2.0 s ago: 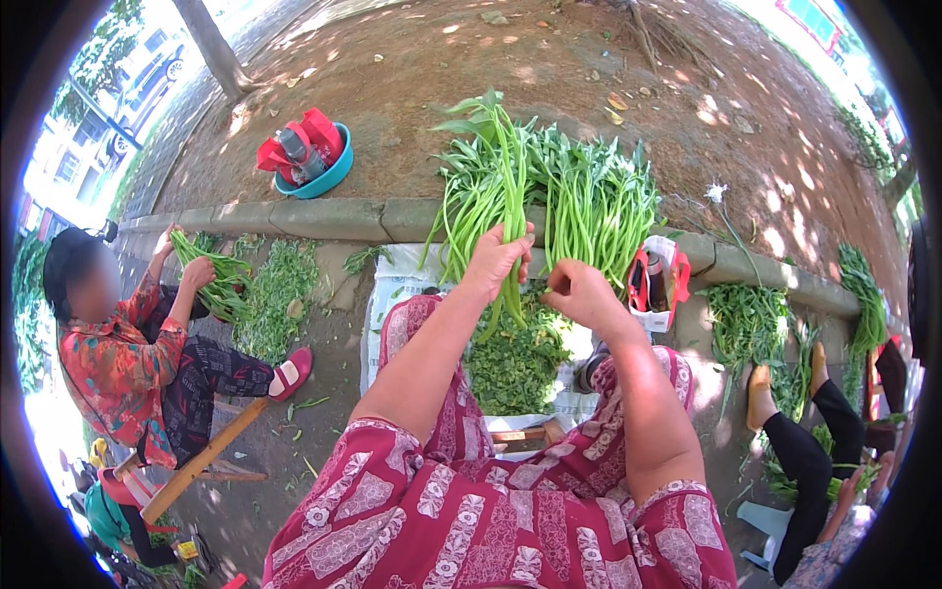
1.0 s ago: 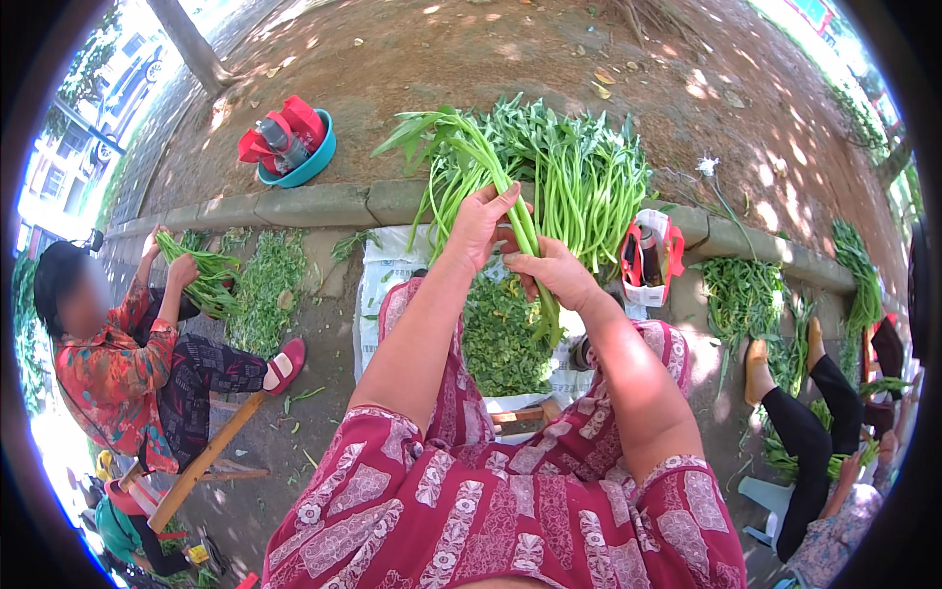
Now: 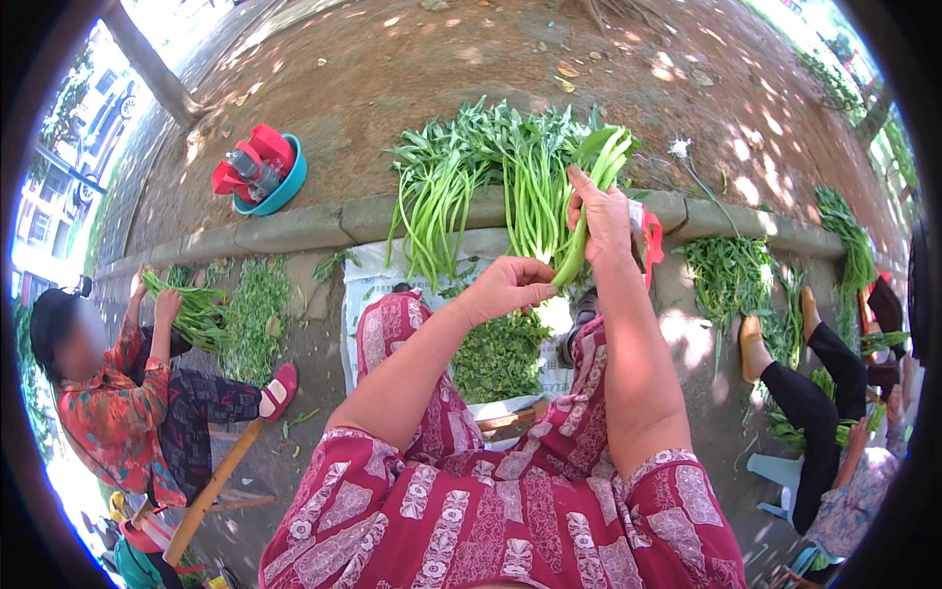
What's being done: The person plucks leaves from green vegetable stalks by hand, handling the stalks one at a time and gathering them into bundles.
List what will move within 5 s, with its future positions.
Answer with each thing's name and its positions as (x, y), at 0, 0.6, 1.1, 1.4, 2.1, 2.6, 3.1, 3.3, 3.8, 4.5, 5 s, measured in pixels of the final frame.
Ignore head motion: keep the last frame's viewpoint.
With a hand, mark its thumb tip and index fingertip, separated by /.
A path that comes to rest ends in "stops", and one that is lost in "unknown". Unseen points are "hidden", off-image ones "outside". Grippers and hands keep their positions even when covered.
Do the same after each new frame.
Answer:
bunch of green vegetable stalks: (592, 194) (606, 192) (600, 190) (605, 199) (623, 195) (613, 194) (601, 197) (599, 198) (605, 197) (628, 199) (602, 201)
left hand: (553, 287)/(558, 284) (571, 296)/(577, 292) (557, 291)/(560, 293) (549, 284)/(563, 290) (562, 289)/(579, 295) (571, 296)/(579, 294) (564, 294)/(572, 289) (561, 292)/(567, 290) (545, 280)/(556, 284) (555, 299)/(563, 301) (561, 291)/(559, 281)
right hand: (572, 168)/(579, 180) (587, 169)/(592, 178) (590, 165)/(590, 182) (606, 163)/(600, 180) (648, 158)/(623, 162) (630, 159)/(601, 164) (615, 161)/(589, 169) (611, 162)/(587, 168) (615, 162)/(598, 171) (650, 160)/(627, 163) (603, 160)/(592, 172)

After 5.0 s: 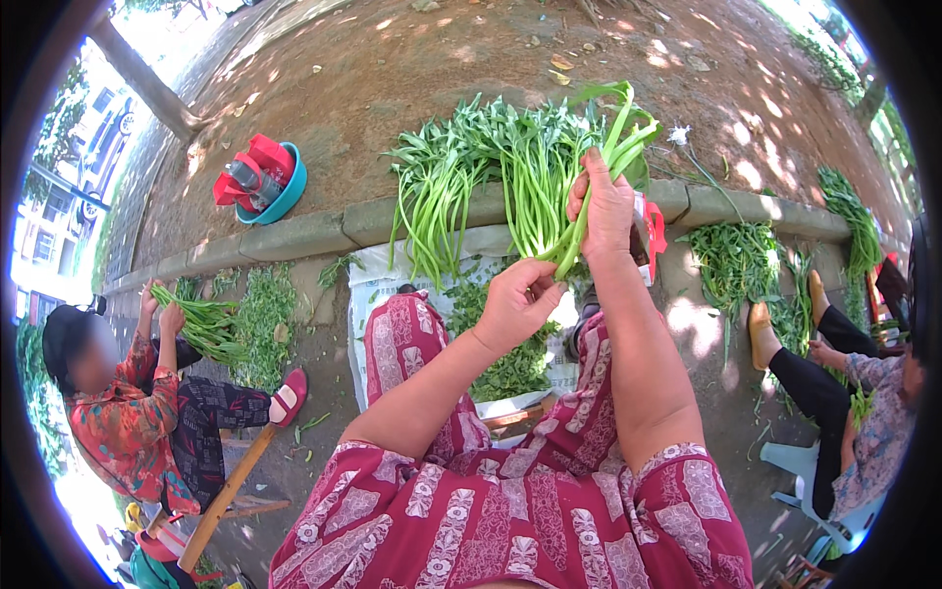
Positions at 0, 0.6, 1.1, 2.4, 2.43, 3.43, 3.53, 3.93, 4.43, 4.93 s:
bunch of green vegetable stalks: (596, 191) (590, 188) (619, 196) (595, 189) (595, 189) (611, 185) (599, 188) (588, 186) (601, 192) (622, 187)
left hand: (559, 285)/(557, 275) (546, 278)/(546, 278) (537, 282)/(549, 277) (541, 268)/(549, 277) (541, 269)/(548, 277) (552, 279)/(553, 270) (554, 278)/(553, 267) (548, 279)/(550, 272) (532, 269)/(538, 267) (547, 294)/(556, 296)
right hand: (594, 150)/(584, 163) (586, 154)/(589, 173) (641, 151)/(628, 164) (605, 151)/(592, 164) (604, 151)/(591, 164) (617, 149)/(607, 163) (601, 152)/(593, 166) (581, 157)/(582, 176) (609, 154)/(603, 171) (640, 149)/(621, 157)

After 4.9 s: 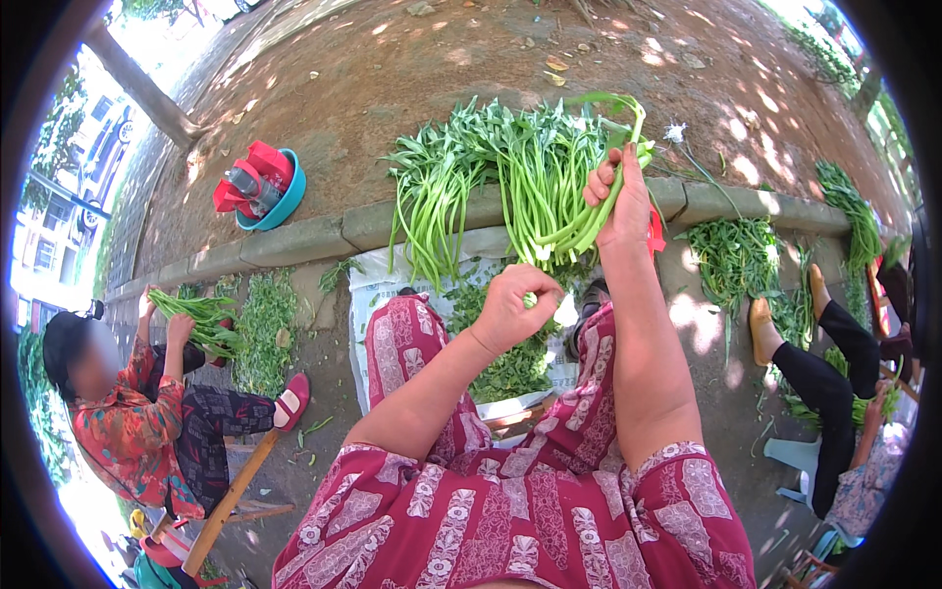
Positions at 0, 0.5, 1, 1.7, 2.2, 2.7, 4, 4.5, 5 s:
bunch of green vegetable stalks: (617, 186) (601, 184) (584, 185) (609, 182) (602, 181) (592, 182) (598, 179) (580, 182) (594, 179)
left hand: (544, 293)/(553, 295) (529, 265)/(533, 250) (532, 276)/(535, 271) (500, 254)/(510, 249) (530, 270)/(540, 271) (526, 267)/(528, 278) (539, 287)/(541, 276) (535, 284)/(540, 278) (520, 272)/(525, 273)
right hand: (634, 147)/(615, 155) (611, 144)/(590, 156) (585, 151)/(570, 165) (624, 145)/(601, 154) (614, 148)/(593, 157) (605, 150)/(581, 159) (605, 147)/(586, 159) unknown

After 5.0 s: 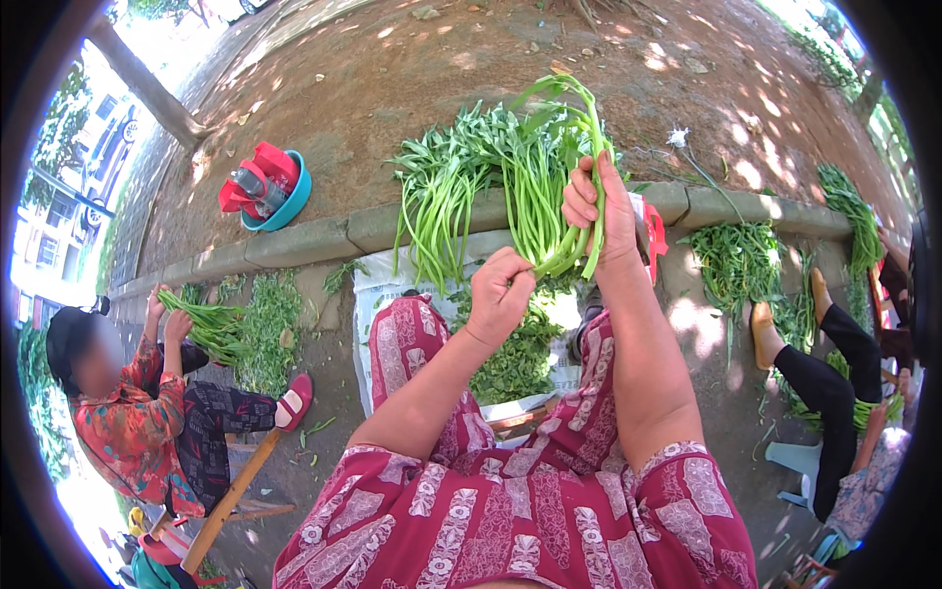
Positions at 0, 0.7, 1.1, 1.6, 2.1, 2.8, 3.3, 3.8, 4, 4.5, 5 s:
bunch of green vegetable stalks: (598, 183) (611, 183) (606, 183) (600, 184) (639, 176) (607, 184) (585, 188) (571, 190) (587, 189) (615, 185) (592, 189)
left hand: (524, 273)/(529, 275) (538, 269)/(547, 269) (538, 270)/(546, 275) (534, 270)/(541, 280) (551, 324)/(558, 331) (537, 285)/(538, 271) (543, 285)/(544, 279) (535, 289)/(537, 290) (534, 283)/(532, 285) (510, 275)/(522, 270) (546, 284)/(551, 271)
right hand: (607, 154)/(588, 163) (625, 151)/(605, 159) (617, 153)/(599, 161) (612, 153)/(593, 164) (659, 147)/(639, 153) (617, 150)/(599, 160) (589, 157)/(570, 171) (573, 163)/(556, 178) (594, 157)/(575, 170) (631, 152)/(612, 159) (597, 155)/(580, 170)

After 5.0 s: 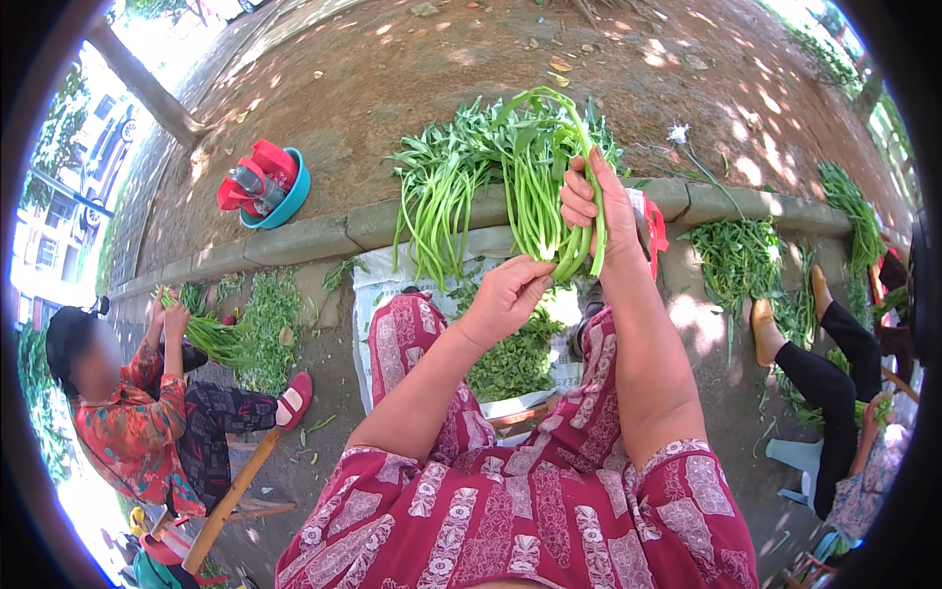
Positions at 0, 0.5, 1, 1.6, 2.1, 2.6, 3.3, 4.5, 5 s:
bunch of green vegetable stalks: (593, 186) (585, 193) (619, 272) (594, 298) (504, 299) (511, 318) (546, 326) (562, 309) (537, 317)
left hand: (547, 282)/(552, 268) (544, 293)/(550, 289) (494, 351)/(503, 347) (484, 355)/(488, 335) (482, 395)/(474, 367) (470, 408)/(467, 390) (475, 411)/(484, 405) (489, 396)/(497, 394) (501, 401)/(503, 393)
right hand: (599, 152)/(582, 166) (589, 158)/(573, 174) (637, 245)/(618, 258) (611, 262)/(590, 278) (510, 260)/(489, 278) (519, 267)/(499, 283) (559, 283)/(540, 301) (571, 279)/(556, 293) (539, 289)/(526, 303)

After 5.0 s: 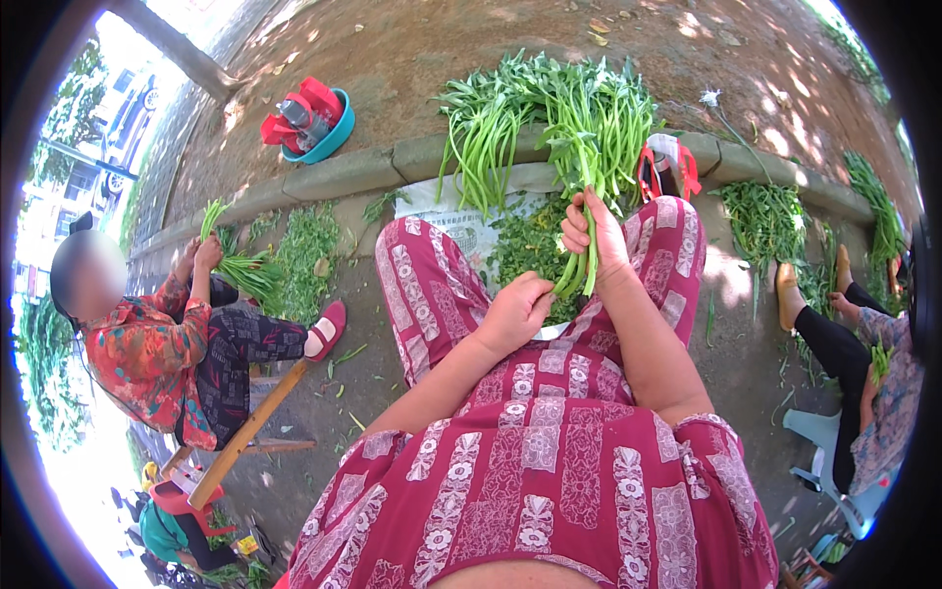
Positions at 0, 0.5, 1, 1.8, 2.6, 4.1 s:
bunch of green vegetable stalks: (587, 215) (585, 218) (595, 212) (605, 201) (566, 201) (419, 218)
left hand: (550, 298)/(551, 290) (553, 300)/(545, 304) (544, 288)/(543, 292) (545, 279)/(555, 285) (542, 292)/(548, 284) (397, 183)/(408, 186)
right hand: (589, 189)/(577, 202) (585, 192)/(574, 206) (599, 188)/(584, 199) (613, 181)/(601, 192) (565, 208)/(556, 223) (525, 242)/(516, 234)

